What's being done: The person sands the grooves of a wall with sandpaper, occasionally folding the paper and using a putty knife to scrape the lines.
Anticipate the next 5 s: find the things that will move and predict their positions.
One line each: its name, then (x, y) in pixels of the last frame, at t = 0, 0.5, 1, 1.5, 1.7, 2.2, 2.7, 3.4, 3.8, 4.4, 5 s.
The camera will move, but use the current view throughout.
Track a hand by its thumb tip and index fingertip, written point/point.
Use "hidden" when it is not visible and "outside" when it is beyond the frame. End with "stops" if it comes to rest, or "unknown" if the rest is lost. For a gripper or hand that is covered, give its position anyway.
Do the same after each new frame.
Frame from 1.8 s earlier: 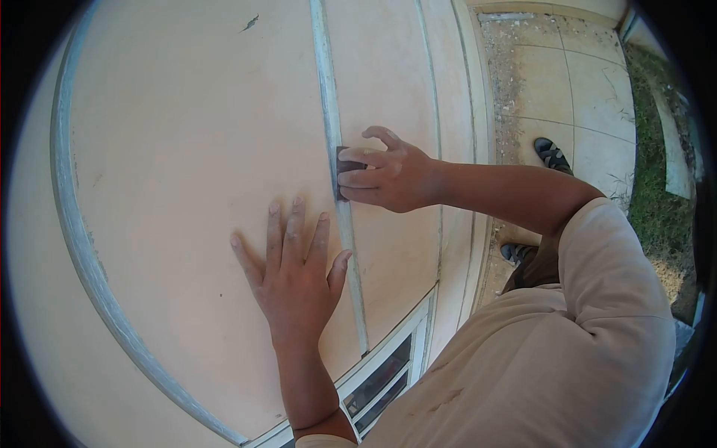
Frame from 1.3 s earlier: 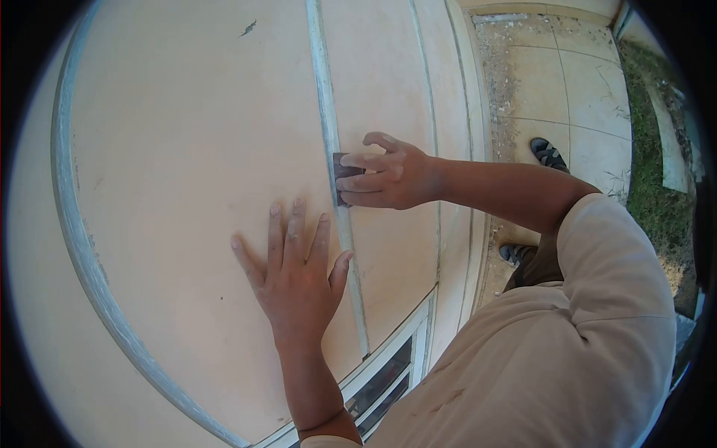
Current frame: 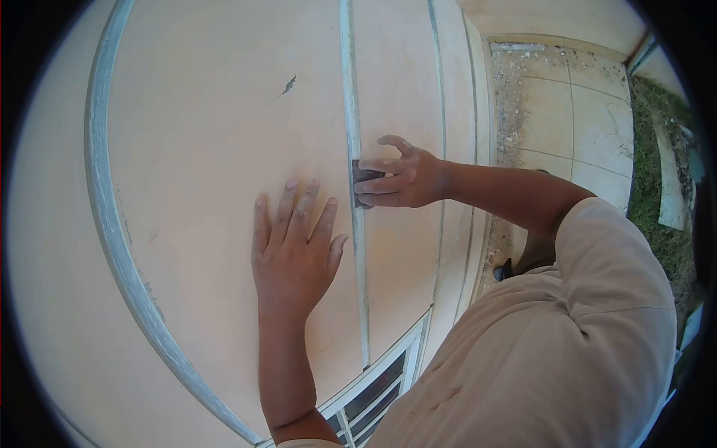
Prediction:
folded brown sandpaper: (364, 181) (361, 143) (360, 142) (358, 157) (356, 158) (359, 120) (357, 154) (407, 230) (373, 244) (365, 229) (365, 240)
left hand: (338, 239)/(331, 207) (354, 235)/(339, 206) (355, 240)/(341, 206) (357, 242)/(342, 207) (357, 242)/(342, 207) (357, 241)/(342, 206) (355, 240)/(341, 201) (351, 289)/(339, 260) (344, 323)/(336, 306) (345, 328)/(330, 305) (350, 326)/(328, 300)
right hand: (374, 199)/(370, 196) (378, 165)/(365, 165) (372, 163)/(359, 154) (372, 167)/(363, 164) (370, 171)/(361, 166) (371, 148)/(362, 142) (371, 168)/(359, 163) (407, 224)/(405, 220) (370, 246)/(375, 233) (362, 222)/(370, 222) (360, 234)/(370, 229)

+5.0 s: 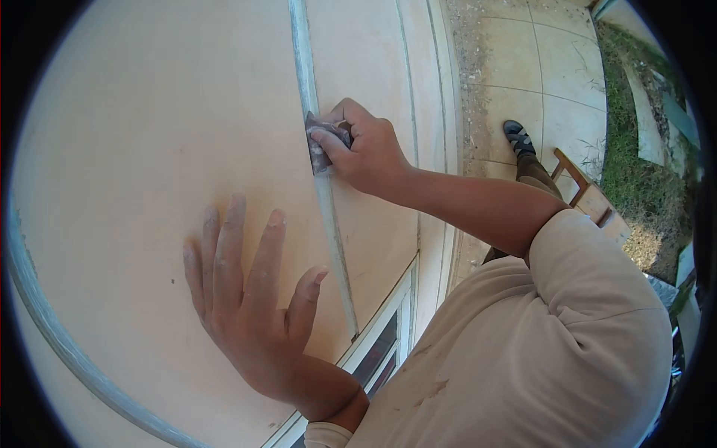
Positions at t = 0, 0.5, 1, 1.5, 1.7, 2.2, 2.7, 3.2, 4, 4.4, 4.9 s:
folded brown sandpaper: (325, 143) (328, 193) (317, 108) (330, 171) (314, 96) (338, 205) (451, 126) (460, 202) (415, 139) (385, 154) (372, 236)
right hand: (317, 134)/(331, 129) (325, 176)/(336, 169) (307, 115)/(320, 112) (328, 167)/(335, 162) (308, 85)/(319, 86) (340, 204)/(337, 196) (451, 120)/(432, 104) (464, 201)/(445, 185) (425, 133)/(384, 137) (385, 133)/(378, 123) unknown

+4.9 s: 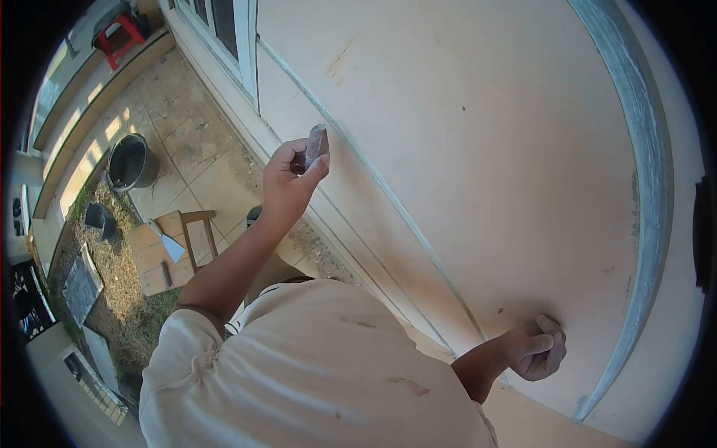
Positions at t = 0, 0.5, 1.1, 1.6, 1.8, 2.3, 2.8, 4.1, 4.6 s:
folded brown sandpaper: (316, 147) (334, 132) (356, 150) (339, 126) (343, 132) (332, 112) (315, 102) (341, 123) (310, 84)
left hand: (325, 158)/(319, 147) (340, 143)/(331, 136) (354, 143)/(351, 159) (337, 121)/(335, 134) (336, 129)/(334, 144) (326, 108)/(331, 120) (312, 101)/(317, 111) (335, 121)/(333, 128) (303, 81)/(305, 87)
right hand: (549, 343)/(561, 330) (518, 349)/(524, 341) (543, 319)/(548, 311) (563, 332)/(569, 325) (534, 309)/(541, 302) (540, 305)/(540, 303) (495, 290)/(506, 278) (470, 205)/(472, 190) (472, 210)/(476, 197)

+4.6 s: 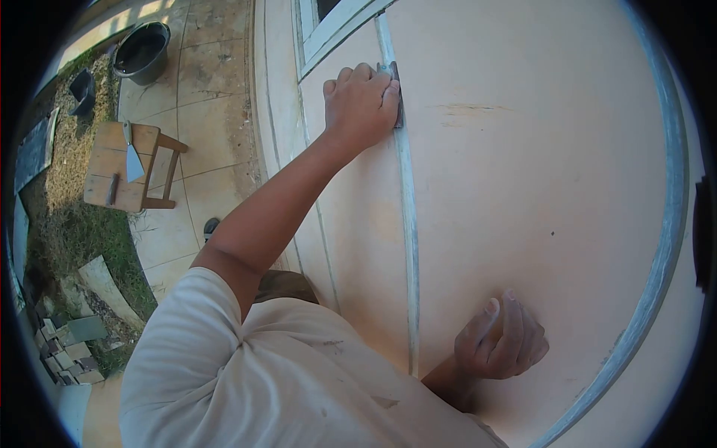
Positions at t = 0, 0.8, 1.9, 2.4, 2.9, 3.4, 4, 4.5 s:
folded brown sandpaper: (395, 94) (387, 41) (410, 193) (392, 125) (403, 152) (402, 133) (394, 69) (393, 63)
left hand: (392, 87)/(386, 93) (383, 31)/(376, 33) (405, 205)/(401, 201) (395, 125)/(383, 132) (402, 157)/(393, 150) (405, 128)/(393, 140) (391, 57)/(383, 78) (385, 48)/(381, 63)

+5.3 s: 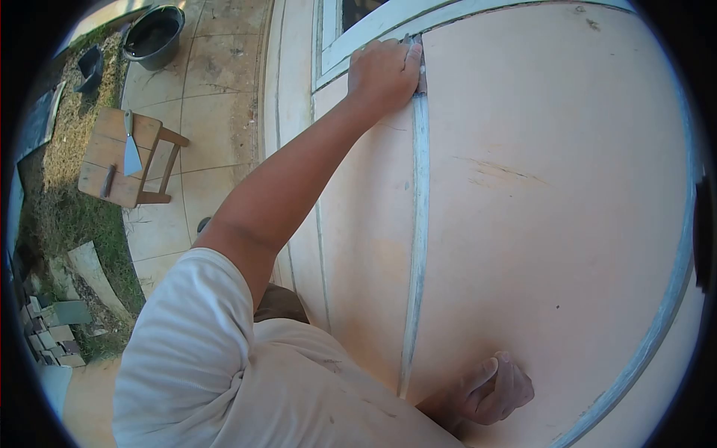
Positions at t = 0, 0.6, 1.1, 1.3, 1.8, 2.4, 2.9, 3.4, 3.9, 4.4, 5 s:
folded brown sandpaper: (418, 65) (347, 247) (131, 283) (174, 241) (380, 169) (392, 170) (405, 178) (415, 124) (414, 145) (415, 126) (409, 157)
left hand: (416, 49)/(404, 63) (351, 247)/(336, 249) (132, 280)/(138, 281) (182, 248)/(180, 243) (359, 165)/(376, 176) (374, 158)/(392, 172) (386, 177)/(399, 183) (389, 123)/(398, 128) (385, 139)/(401, 146) (386, 118)/(400, 123) (378, 153)/(397, 161)
right hand: (496, 362)/(507, 354) (500, 349)/(503, 346) (433, 395)/(443, 396) (419, 378)/(430, 374) (456, 353)/(454, 348) (461, 354)/(450, 349) (465, 364)/(452, 359) (466, 366)/(454, 360) (463, 366)/(451, 360) (464, 358)/(454, 356) (462, 315)/(459, 316)

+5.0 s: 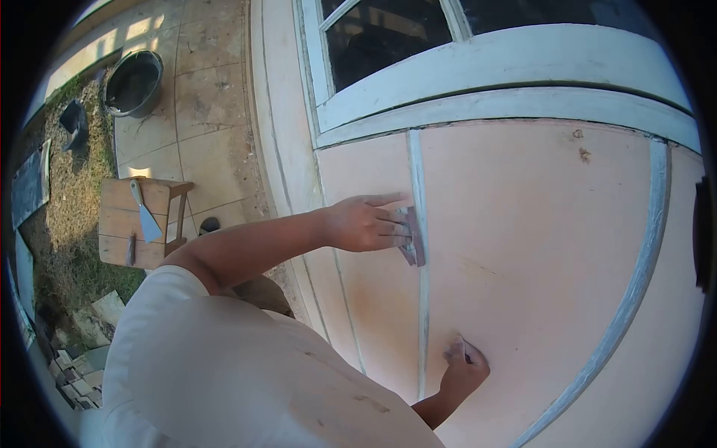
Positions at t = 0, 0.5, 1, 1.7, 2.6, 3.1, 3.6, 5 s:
folded brown sandpaper: (412, 236) (419, 200) (415, 187) (345, 295) (359, 298) (397, 217) (408, 189) (410, 187)
left hand: (388, 235)/(403, 240) (398, 203)/(407, 204) (391, 197)/(402, 198) (335, 292)/(352, 276) (368, 303)/(361, 289) (402, 224)/(399, 201) (407, 201)/(406, 170) (433, 233)/(418, 168)
right hand: (458, 341)/(456, 341) (457, 347)/(457, 346) (456, 344)/(456, 342) (372, 348)/(386, 313) (470, 302)/(477, 280) (518, 269)/(512, 262) (514, 277)/(514, 270) (509, 273)/(517, 267)

